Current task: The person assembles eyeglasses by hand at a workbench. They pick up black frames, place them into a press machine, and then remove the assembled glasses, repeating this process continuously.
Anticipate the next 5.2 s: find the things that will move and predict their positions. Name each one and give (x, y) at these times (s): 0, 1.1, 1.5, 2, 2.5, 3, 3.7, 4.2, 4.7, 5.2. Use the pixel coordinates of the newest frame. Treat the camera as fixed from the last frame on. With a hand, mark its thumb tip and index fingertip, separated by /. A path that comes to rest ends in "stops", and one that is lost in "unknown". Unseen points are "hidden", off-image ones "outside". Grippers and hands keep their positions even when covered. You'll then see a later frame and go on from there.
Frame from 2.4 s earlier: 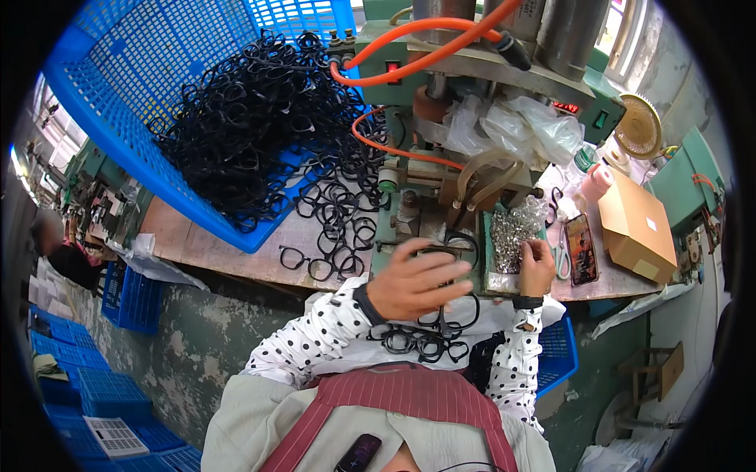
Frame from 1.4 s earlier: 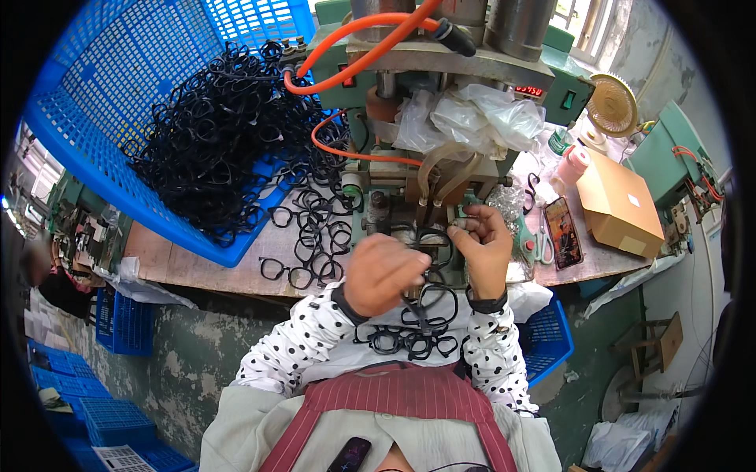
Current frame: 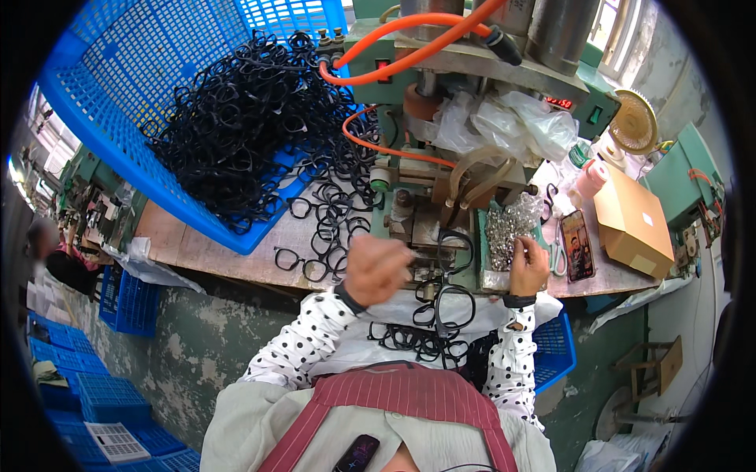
black eyeglass frame: hidden (330, 202) (412, 265) (401, 238) (448, 278) (456, 280) (456, 280) hidden hidden hidden
black eyeglass frame: (301, 264) (301, 264) (301, 264) (301, 264) (301, 264) (301, 264) (311, 211) (444, 273) (453, 282) (454, 279)
left hand: (401, 269)/(408, 254) (330, 205)/(321, 193) (415, 271)/(430, 262) (417, 250)/(430, 233) (441, 287)/(466, 279) (344, 249)/(338, 244) (324, 217)/(315, 215) (449, 287)/(470, 269) (441, 298)/(475, 288) (444, 299)/(475, 286)
right hand: (517, 242)/(520, 240) (475, 237)/(476, 224) (444, 225)/(473, 198) (447, 223)/(476, 197) (517, 253)/(526, 251) (522, 243)/(524, 245) (503, 233)/(503, 225) (457, 234)/(479, 212) (509, 228)/(526, 213) (513, 246)/(520, 245)

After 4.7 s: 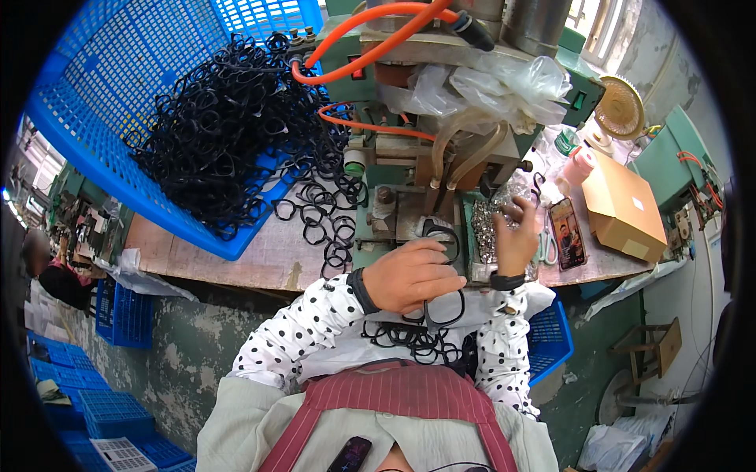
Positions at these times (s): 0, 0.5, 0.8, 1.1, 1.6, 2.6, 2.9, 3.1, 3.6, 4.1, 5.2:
black eyeglass frame: (298, 212) (298, 212) (295, 210) (294, 209) (293, 195) (443, 276) (443, 277) (444, 276) (443, 274) (443, 274) hidden
black eyeglass frame: hidden hidden hidden hidden hidden (322, 245) (322, 245) (322, 245) (325, 244) (330, 225) (389, 223)
left hand: (430, 294)/(463, 282) (433, 294)/(463, 279) (315, 199)/(307, 194) (296, 201)/(289, 211) (304, 193)/(303, 187) (427, 285)/(456, 276) (423, 282)/(454, 275) (428, 287)/(455, 277) (329, 235)/(319, 242) (331, 215)/(324, 207) (391, 235)/(403, 219)
right hand: (496, 219)/(513, 203) (502, 237)/(509, 235) (508, 237)/(511, 238) (511, 234)/(512, 232) (493, 228)/(494, 223) (505, 220)/(520, 206) (504, 241)/(512, 235) (507, 233)/(510, 231) (509, 235)/(511, 230) (499, 223)/(501, 220) (434, 216)/(459, 195)

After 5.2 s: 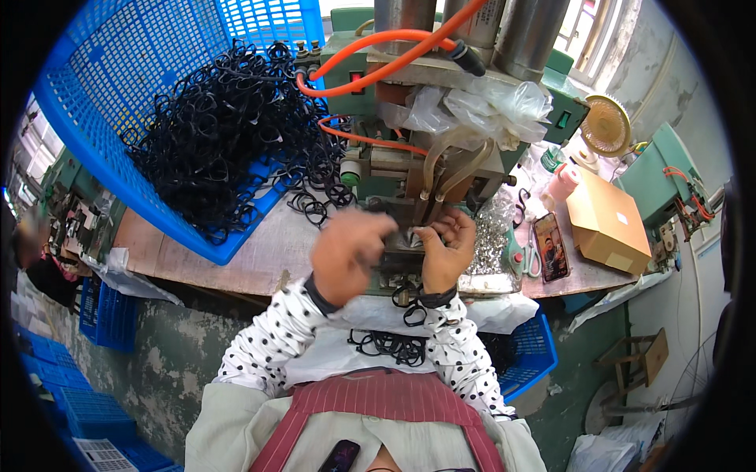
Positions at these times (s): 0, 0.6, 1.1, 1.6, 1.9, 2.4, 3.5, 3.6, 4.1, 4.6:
black eyeglass frame: (376, 234) (429, 284) (427, 285) (427, 285) (427, 285) hidden hidden hidden hidden hidden
black eyeglass frame: hidden (306, 208) (306, 209) (302, 209) (402, 269) (423, 292) (419, 280) stops
black eyeglass frame: (325, 257) (325, 257) (325, 257) (325, 257) (325, 257) (325, 257) (325, 257) (325, 257) (312, 270) (313, 258)
left hand: (378, 244)/(390, 229) (417, 290)/(440, 282) (316, 234)/(324, 229) (308, 218)/(312, 208) (400, 277)/(423, 264) (419, 306)/(441, 299) (327, 280)/(334, 266) (308, 293)/(324, 279) (294, 300)/(296, 293) (301, 255)/(292, 263)
right hand: (419, 228)/(444, 208) (486, 256)/(495, 254) (495, 243)/(499, 243) (489, 240)/(491, 234) (449, 239)/(449, 225) (419, 229)/(443, 204) (497, 223)/(501, 221) (503, 226)/(506, 223) (479, 242)/(479, 233) (465, 242)/(466, 237)

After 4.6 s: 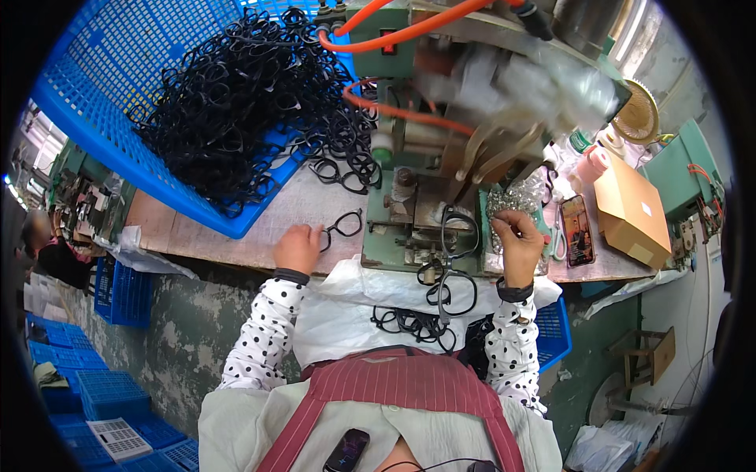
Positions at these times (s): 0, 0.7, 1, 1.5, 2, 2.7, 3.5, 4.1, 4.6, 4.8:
black eyeglass frame: (334, 231) (309, 186) (405, 203) (384, 155) (391, 141) (439, 265) (457, 265) stops
black eyeglass frame: hidden hidden hidden hidden hidden hidden hidden hidden (327, 181) (310, 172)
left hand: (321, 228)/(312, 235) (317, 194)/(314, 188) (370, 192)/(380, 178) (378, 162)/(368, 154) (386, 161)/(377, 153) (441, 264)/(452, 246) (448, 283)/(468, 263) (347, 151)/(341, 141) (326, 180)/(329, 170) (312, 176)/(314, 173)
right hand: (497, 222)/(498, 216) (483, 213)/(487, 202) (453, 211)/(477, 192) (449, 204)/(478, 189) (454, 204)/(480, 189) (453, 203)/(477, 188) (516, 226)/(519, 226) (519, 227)/(523, 224) (519, 224)/(521, 221) (507, 220)/(508, 214)

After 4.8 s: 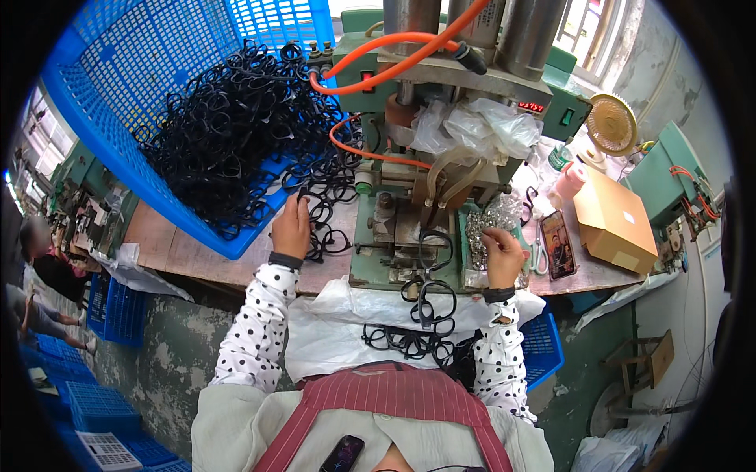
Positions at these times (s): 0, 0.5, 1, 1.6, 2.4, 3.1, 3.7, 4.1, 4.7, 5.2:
black eyeglass frame: (302, 198) (359, 179) (389, 256) (434, 279) (440, 274) hidden hidden hidden hidden hidden
black eyeglass frame: hidden hidden (319, 241) (319, 241) (318, 242) (431, 270) (435, 277) stops
black eyeglass frame: hidden hidden hidden hidden hidden (317, 253) (317, 253) (317, 253) (316, 256) (358, 238)
left hand: (304, 201)/(306, 198) (367, 187)/(369, 176) (401, 249)/(410, 234) (428, 283)/(449, 274) (324, 234)/(325, 231) (435, 288)/(449, 264) (422, 293)/(453, 281) (429, 291)/(453, 281) (309, 265)/(318, 259) (352, 238)/(354, 227)
right hand: (485, 237)/(486, 231) (430, 227)/(450, 208) (429, 220)/(455, 202) (488, 242)/(492, 239) (498, 240)/(498, 234) (435, 236)/(456, 214) (478, 222)/(496, 207) (489, 243)/(494, 242) (505, 243)/(502, 233) (484, 225)/(484, 220)

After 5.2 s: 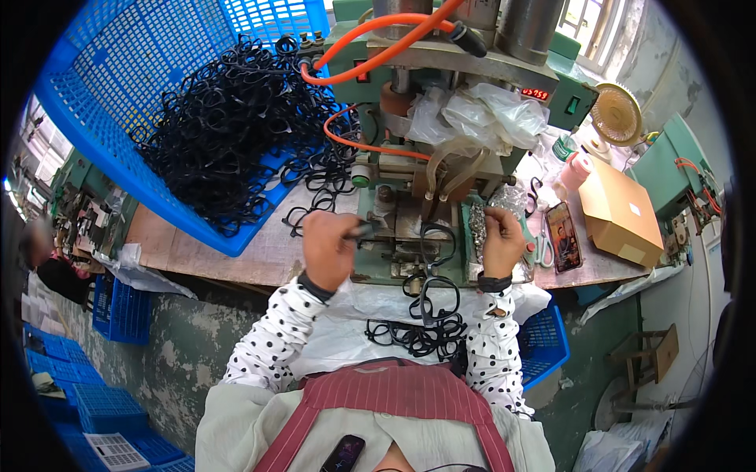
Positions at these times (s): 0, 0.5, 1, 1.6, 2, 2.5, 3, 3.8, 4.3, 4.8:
black eyeglass frame: (358, 232) (428, 270) (360, 169) (360, 177) (438, 271) (440, 270) (440, 270) hidden hidden hidden
black eyeglass frame: (307, 221) (307, 221) (307, 221) (307, 221) (307, 221) (307, 221) (310, 226) (432, 266) (425, 273) (355, 167)
left hand: (352, 233)/(354, 221) (430, 291)/(448, 278) (361, 176)/(372, 165) (360, 184)/(365, 169) (425, 283)/(454, 271) (426, 286)/(447, 270) (318, 234)/(320, 224) (435, 281)/(451, 263) (427, 289)/(449, 285) (359, 176)/(362, 165)
right hand: (488, 217)/(488, 212) (431, 217)/(452, 197) (430, 216)/(453, 196) (425, 213)/(450, 191) (505, 228)/(515, 219) (508, 232)/(509, 232) (510, 234)/(512, 232) (439, 226)/(454, 204) (431, 214)/(457, 186) (426, 242)/(430, 225)

